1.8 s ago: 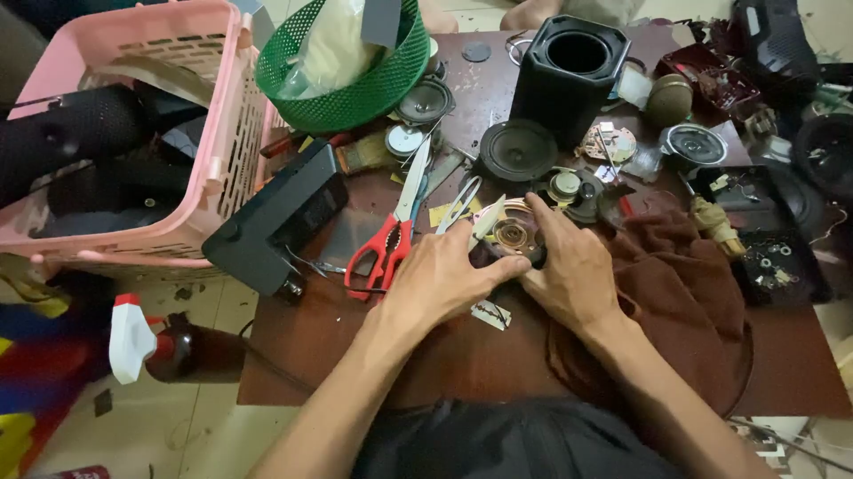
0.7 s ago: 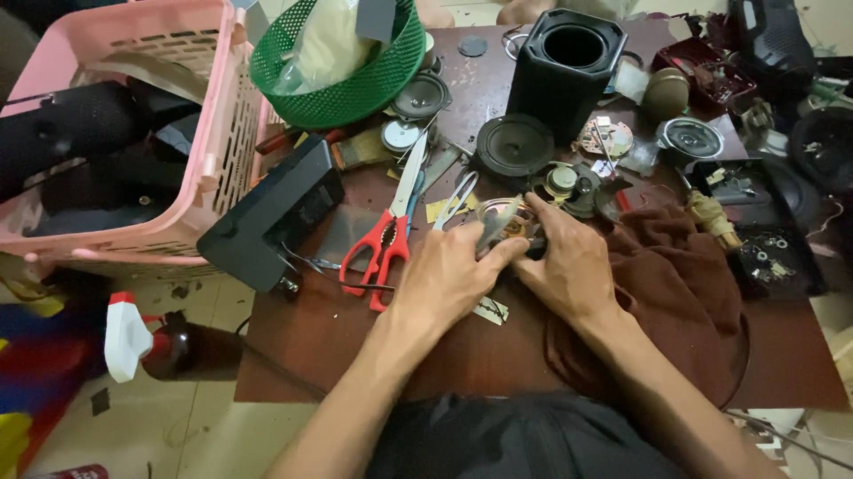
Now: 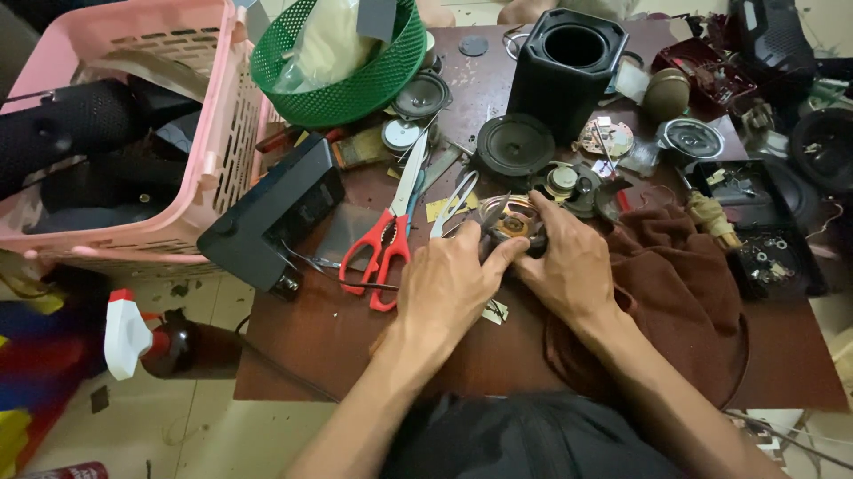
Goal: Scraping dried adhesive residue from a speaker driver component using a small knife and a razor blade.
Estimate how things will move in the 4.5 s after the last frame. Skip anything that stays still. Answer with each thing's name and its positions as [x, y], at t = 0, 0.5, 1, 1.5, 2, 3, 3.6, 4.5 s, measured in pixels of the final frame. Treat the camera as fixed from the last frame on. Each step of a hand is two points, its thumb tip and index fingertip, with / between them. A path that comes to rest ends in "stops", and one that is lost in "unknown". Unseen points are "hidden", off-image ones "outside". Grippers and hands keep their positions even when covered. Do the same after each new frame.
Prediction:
small knife with wooden handle: [477, 233] [433, 281] [431, 280] [430, 281] [430, 279] [429, 276] [434, 288] [434, 281]
left hand: [520, 239]/[472, 256] [517, 238]/[463, 246] [516, 252]/[469, 255] [514, 256]/[473, 266] [518, 256]/[473, 262] [518, 252]/[471, 256] stops

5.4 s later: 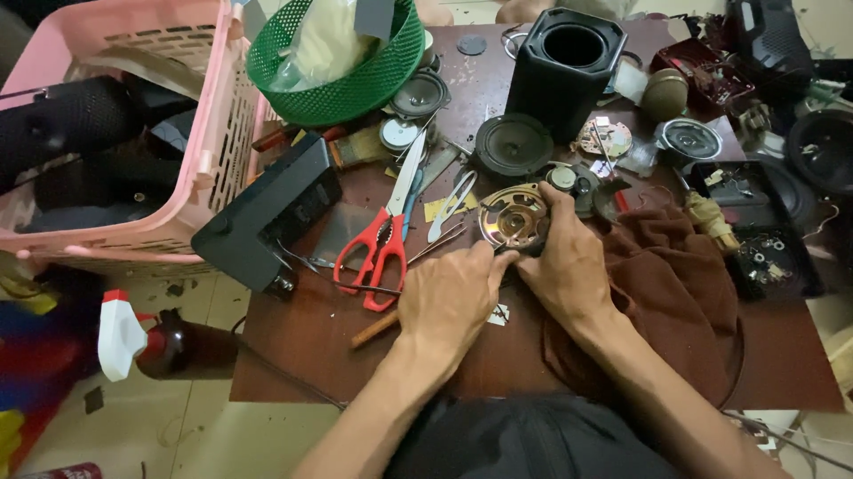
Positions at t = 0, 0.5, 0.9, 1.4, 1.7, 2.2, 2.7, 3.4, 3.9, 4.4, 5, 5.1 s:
small metal speaker driver frame: [514, 220] [521, 217] [520, 211] [523, 204] [524, 205] [525, 205] [524, 205] [528, 214] [521, 214] [517, 223] [513, 236] [513, 237]
small knife with wooden handle: [432, 290] [429, 296] [419, 281] [462, 212] [467, 213] [467, 209] [467, 208] [475, 190] [420, 254] [413, 270] [366, 257] [382, 249]
left hand: [505, 256]/[479, 278] [499, 267]/[474, 263] [461, 252]/[451, 250] [493, 219]/[478, 241] [494, 215]/[474, 242] [492, 210]/[472, 239] [492, 205]/[479, 236] [486, 196]/[482, 230] [445, 226]/[461, 206] [434, 235]/[437, 201] [426, 231]/[442, 221] [450, 224]/[464, 229]
right hand: [508, 251]/[541, 180] [515, 233]/[552, 188] [495, 248]/[497, 226] [501, 247]/[497, 240] [505, 245]/[501, 242] [505, 245]/[505, 241] [509, 240]/[510, 239] [542, 207]/[555, 185] [490, 242]/[551, 179] [488, 239]/[543, 183] [486, 268]/[511, 193] [482, 268]/[505, 195]

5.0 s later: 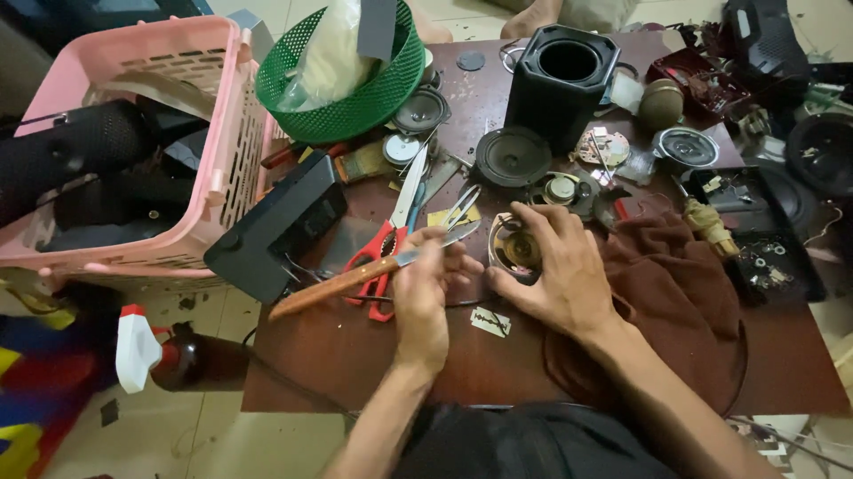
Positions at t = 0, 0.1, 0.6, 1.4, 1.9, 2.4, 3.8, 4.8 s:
small knife with wooden handle: [373, 270] [389, 262] [405, 282] [407, 292] [415, 282] [433, 270] [452, 251] [445, 242]
left hand: [430, 244]/[446, 234] [454, 237]/[467, 241] [475, 249]/[480, 239] [467, 255]/[468, 246] [471, 252]/[481, 251] [473, 250]/[482, 248] [484, 231]/[492, 230] [486, 227]/[492, 225]
right hand: [490, 278]/[513, 205] [486, 278]/[507, 207] [496, 279]/[501, 214] [483, 269]/[522, 211] [483, 266]/[529, 214] stops

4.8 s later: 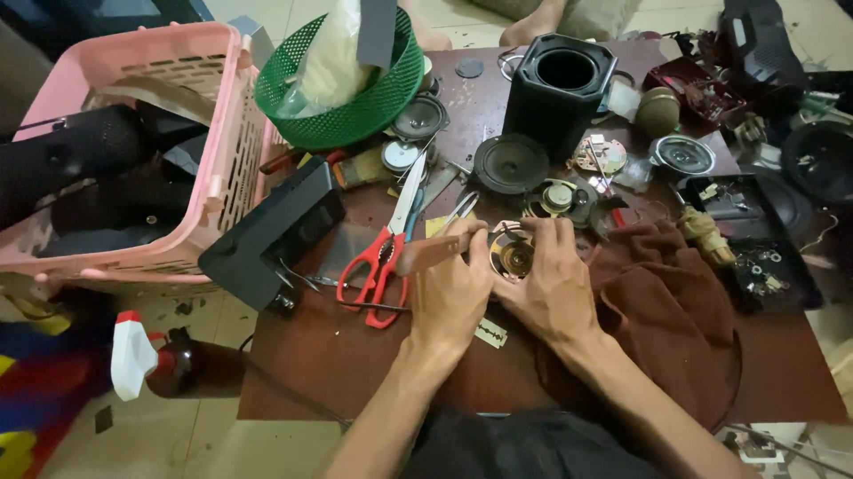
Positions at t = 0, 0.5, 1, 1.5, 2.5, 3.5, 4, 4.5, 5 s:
small knife with wooden handle: [443, 249] [423, 255] [422, 253] [428, 251] [418, 254] [407, 249] [402, 257] [421, 281] [411, 263]
right hand: [482, 275]/[525, 224] [480, 269]/[521, 224] [481, 270]/[522, 222] [483, 272]/[519, 221] [480, 270]/[517, 224] [480, 271]/[516, 221] [481, 280]/[509, 220] stops

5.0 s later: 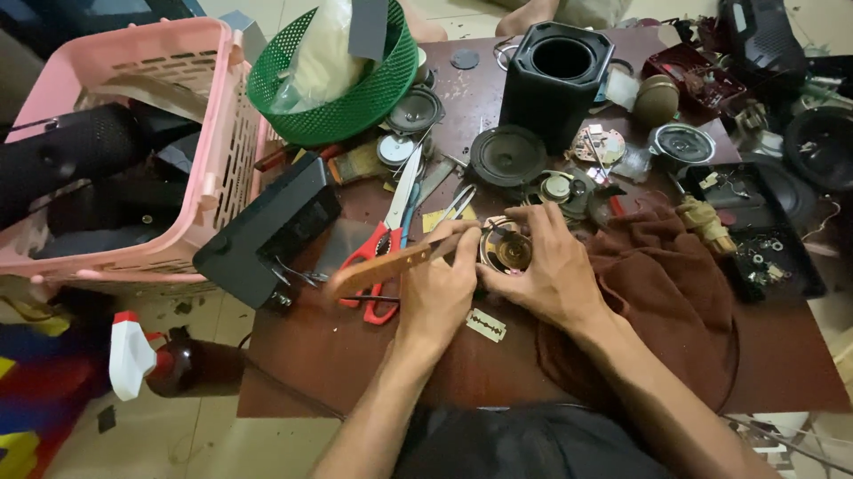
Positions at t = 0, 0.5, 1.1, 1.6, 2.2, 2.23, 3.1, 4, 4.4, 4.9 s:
small knife with wooden handle: [408, 258] [390, 238] [382, 243] [384, 250] [391, 258] [391, 259] [458, 329] [471, 303] [445, 303] [422, 267]
left hand: [475, 231]/[480, 233] [474, 229]/[480, 226] [468, 224]/[473, 221] [469, 228]/[474, 221] [471, 232]/[474, 228] [471, 232]/[474, 229] [479, 255]/[482, 252] [483, 244]/[485, 242] [482, 241]/[486, 239] [478, 236]/[482, 237]
right hand: [480, 273]/[508, 217] [478, 274]/[508, 213] [483, 264]/[475, 230] [473, 276]/[478, 226] [477, 276]/[481, 231] [477, 276]/[481, 233] [485, 273]/[502, 208] [483, 273]/[496, 211] stops

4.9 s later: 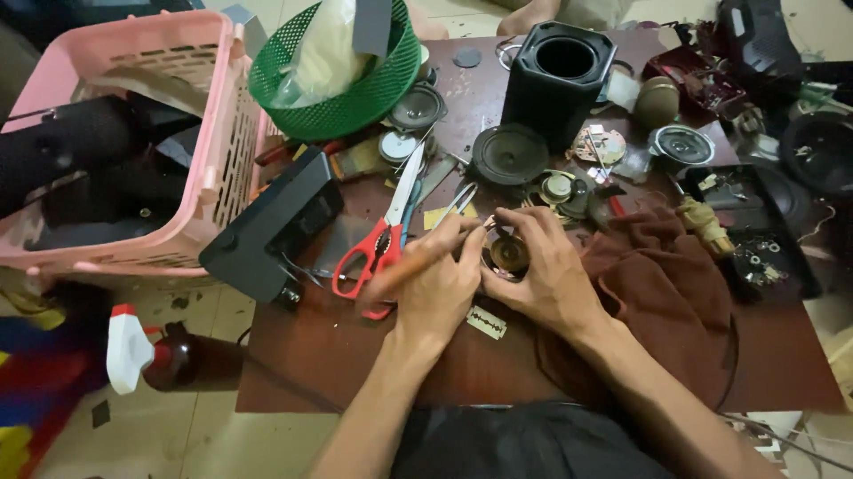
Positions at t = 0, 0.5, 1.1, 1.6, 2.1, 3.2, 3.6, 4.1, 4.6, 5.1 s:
small knife with wooden handle: [424, 259] [432, 247] [398, 239] [403, 270] [408, 271] [378, 236] [421, 191] [413, 240] [409, 246] [410, 264]
left hand: [481, 230]/[485, 231] [488, 222]/[491, 224] [477, 233]/[477, 230] [482, 238]/[482, 237] [481, 239]/[481, 237] [470, 231]/[470, 221] [479, 239]/[482, 243] [472, 224]/[477, 216] [483, 274]/[462, 203] [494, 283]/[459, 241]
right hand: [480, 272]/[498, 209] [483, 274]/[508, 203] [483, 261]/[507, 202] [514, 229]/[516, 210] [529, 222]/[529, 217] [502, 237]/[504, 212] [519, 228]/[521, 229] [508, 228]/[547, 183] [493, 288]/[528, 192] [510, 269]/[522, 195]

